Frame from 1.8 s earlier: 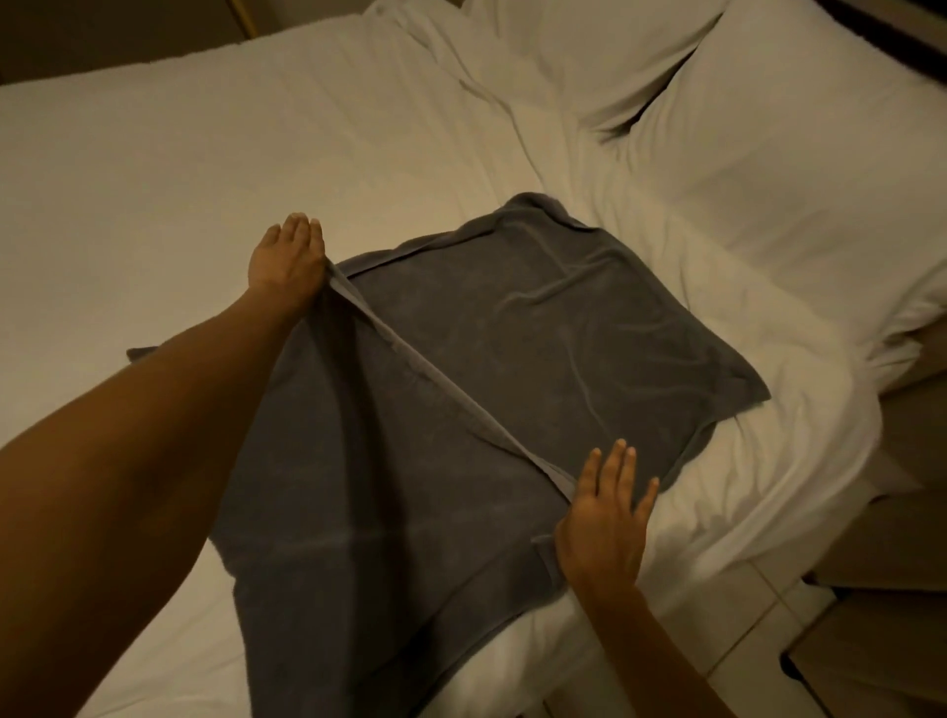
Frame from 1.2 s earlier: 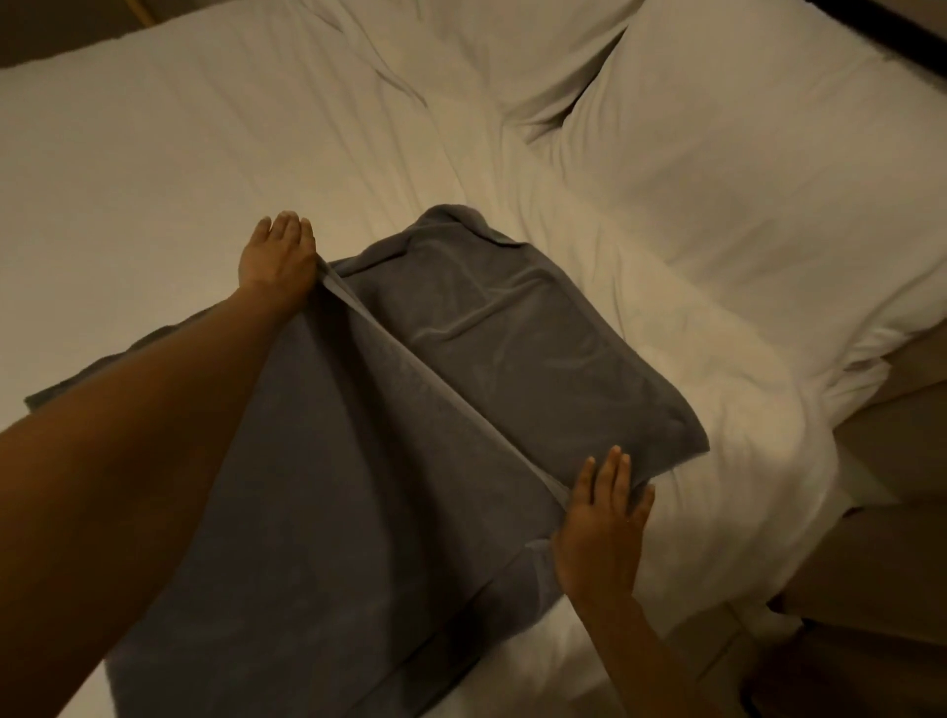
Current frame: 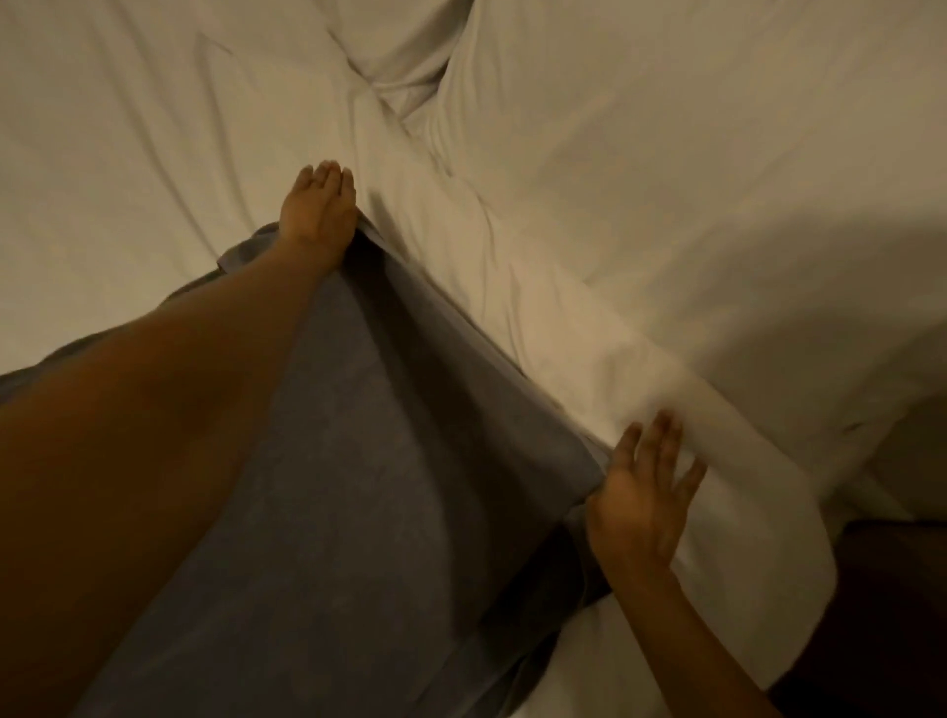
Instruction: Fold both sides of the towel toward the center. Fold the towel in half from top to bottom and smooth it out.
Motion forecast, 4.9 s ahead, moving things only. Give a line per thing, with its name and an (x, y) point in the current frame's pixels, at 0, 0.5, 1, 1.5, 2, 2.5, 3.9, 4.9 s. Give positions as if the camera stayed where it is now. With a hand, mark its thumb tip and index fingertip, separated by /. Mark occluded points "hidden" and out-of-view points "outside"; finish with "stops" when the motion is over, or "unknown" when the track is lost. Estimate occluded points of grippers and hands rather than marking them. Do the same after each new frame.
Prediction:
gray towel: (348, 496) (358, 467) (311, 448) (316, 439) (322, 455) (234, 513) (263, 601) (276, 598)
left hand: (338, 204)/(338, 161) (378, 266)/(373, 228) (313, 288)/(308, 242) (302, 199)/(298, 152) (346, 266)/(315, 235) (415, 421)/(386, 379) (466, 691)/(453, 626) outside
right hand: (588, 486)/(641, 420) (567, 445)/(594, 417) (488, 450)/(508, 439) (490, 454)/(507, 435) (487, 459)/(505, 425) (516, 506)/(514, 452) (667, 552)/(615, 520) (553, 665)/(504, 624)

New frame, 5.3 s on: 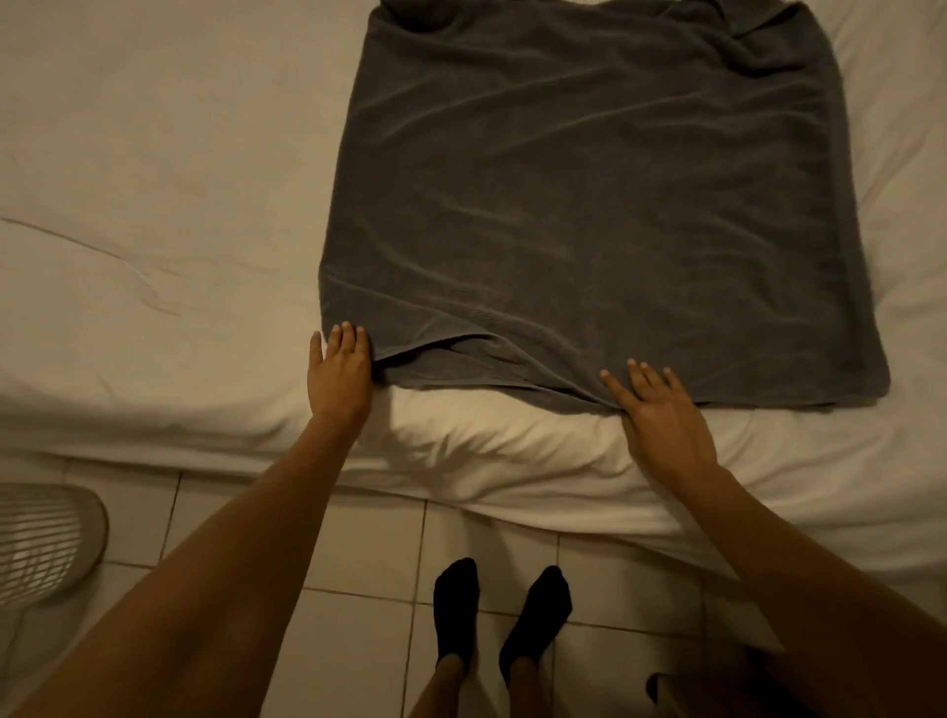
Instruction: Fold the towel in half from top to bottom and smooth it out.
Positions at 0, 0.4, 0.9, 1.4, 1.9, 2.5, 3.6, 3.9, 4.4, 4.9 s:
gray towel: (599, 200) (584, 208) (574, 213) (579, 220) (581, 215) (578, 233) (575, 257) (569, 231) (571, 183) (571, 133)
left hand: (360, 358)/(356, 320) (285, 393)/(302, 346) (398, 406)/(383, 350) (394, 387)/(393, 338) (383, 367)/(373, 325) (312, 428)/(338, 374) (322, 331)/(322, 266) (331, 232)/(330, 177) (374, 98)/(372, 79) outside
right hand: (633, 408)/(610, 364) (611, 416)/(580, 372) (695, 403)/(693, 350) (759, 396)/(773, 341) (798, 380)/(814, 349) (853, 466)/(826, 416) (838, 382)/(836, 318) (834, 282)/(842, 223) (781, 143)/(799, 95) (820, 32)/outside

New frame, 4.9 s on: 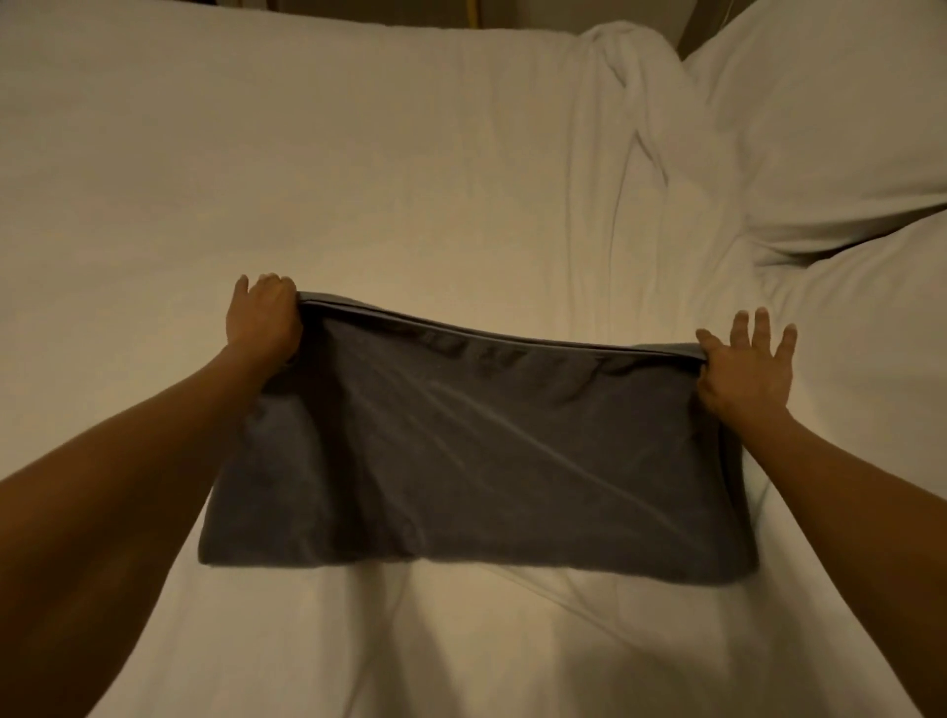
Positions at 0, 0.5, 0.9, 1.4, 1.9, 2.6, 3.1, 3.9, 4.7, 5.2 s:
gray towel: (496, 452) (478, 447) (474, 446) (474, 446) (484, 444) (457, 570) (456, 579) (440, 572) (425, 564) (467, 572)
left hand: (279, 310)/(278, 304) (409, 386)/(393, 348) (429, 413)/(409, 374) (424, 505)/(397, 455) (306, 534)/(304, 482) outside/(222, 673) (253, 664)/(256, 597) (194, 506)/(231, 457) (232, 513)/(253, 456) (242, 475)/(276, 434)
right hand: (701, 365)/(707, 328) (588, 398)/(604, 359) (558, 409)/(574, 375) (552, 506)/(567, 467) (597, 544)/(586, 479) outside/(590, 637) (554, 687)/(548, 618) (245, 627)/(279, 567) outside/(197, 654) (197, 711)/(257, 612)

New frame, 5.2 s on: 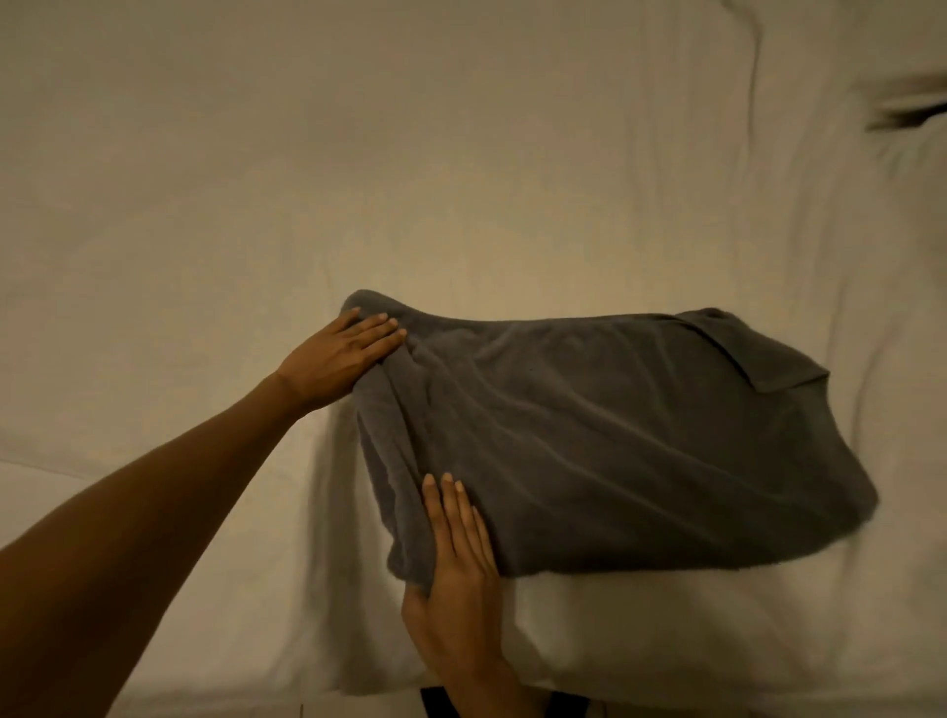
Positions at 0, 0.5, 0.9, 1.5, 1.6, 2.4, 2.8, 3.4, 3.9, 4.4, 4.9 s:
gray towel: (607, 441) (690, 443) (728, 458) (754, 456) (761, 455) (788, 437) (780, 431) (815, 430) (783, 429) (783, 429) (762, 418)
left hand: (370, 373)/(396, 332) (572, 326)/(594, 300) (710, 362)/(722, 345) (731, 372)/(748, 362) (737, 366)/(755, 354) (805, 343)/(803, 308) (811, 310)/(792, 309) (818, 314)/(791, 277) (782, 362)/(765, 315) (775, 534)/(737, 476) (721, 539)/(713, 494)
right hand: (407, 557)/(434, 480) (639, 528)/(678, 482) (781, 558)/(809, 517) (833, 552)/(880, 512) (849, 547)/(880, 509) (857, 479)/(896, 456) (874, 456)/(869, 459) (846, 438)/(865, 400) (815, 448)/(833, 413) (826, 534)/(833, 478) (838, 527)/(824, 462)

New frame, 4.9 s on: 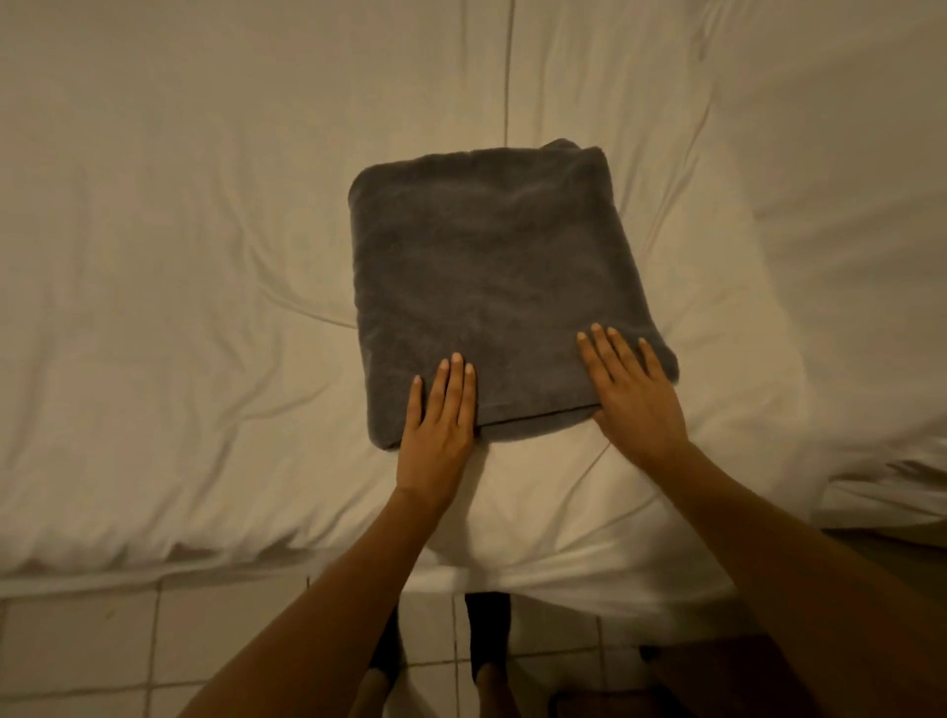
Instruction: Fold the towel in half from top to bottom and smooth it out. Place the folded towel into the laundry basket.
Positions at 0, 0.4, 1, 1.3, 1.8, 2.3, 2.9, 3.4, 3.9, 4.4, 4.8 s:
gray towel: (500, 289) (500, 286) (466, 206) (197, 240) hidden hidden hidden hidden hidden outside outside
left hand: (460, 419)/(460, 375) (447, 400)/(440, 352) (307, 229)/(283, 143) outside unknown
right hand: (603, 411)/(590, 343) (607, 389)/(587, 330) (625, 187)/(602, 48) (413, 75)/outside unknown

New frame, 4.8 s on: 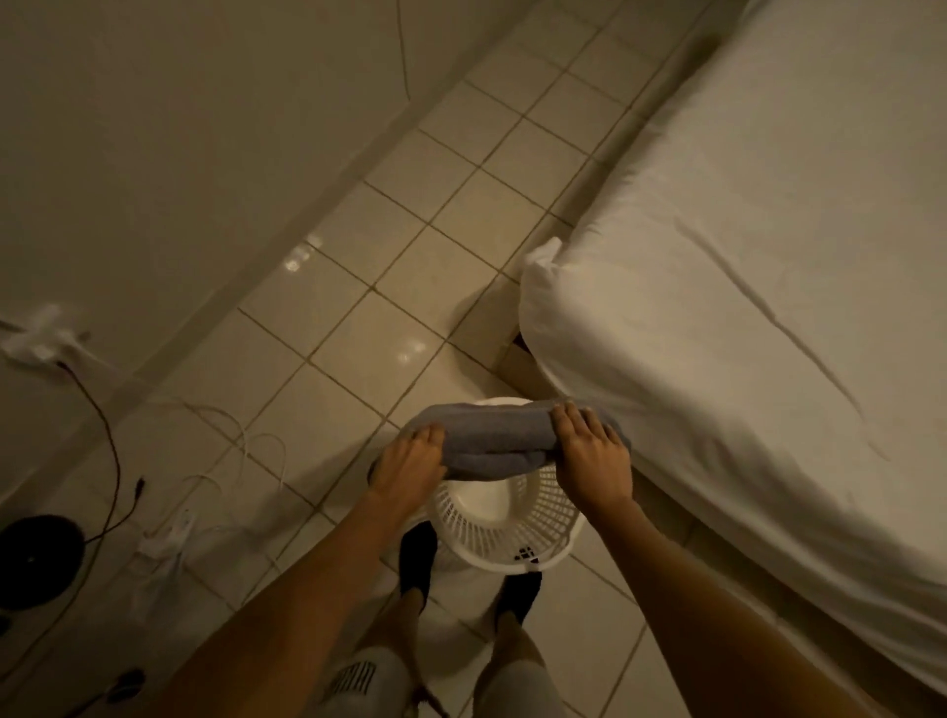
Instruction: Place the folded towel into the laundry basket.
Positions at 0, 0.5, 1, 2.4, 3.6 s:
gray towel: (497, 440) (550, 474) (540, 488) (499, 480) (504, 480)
left hand: (443, 452)/(437, 417) (497, 485)/(505, 436) (489, 495)/(481, 475) (467, 508)/(470, 485) (492, 505)/(488, 485)
right hand: (553, 446)/(556, 403) (596, 493)/(610, 447) (549, 510)/(569, 477) (507, 503)/(505, 473) (514, 512)/(521, 504)

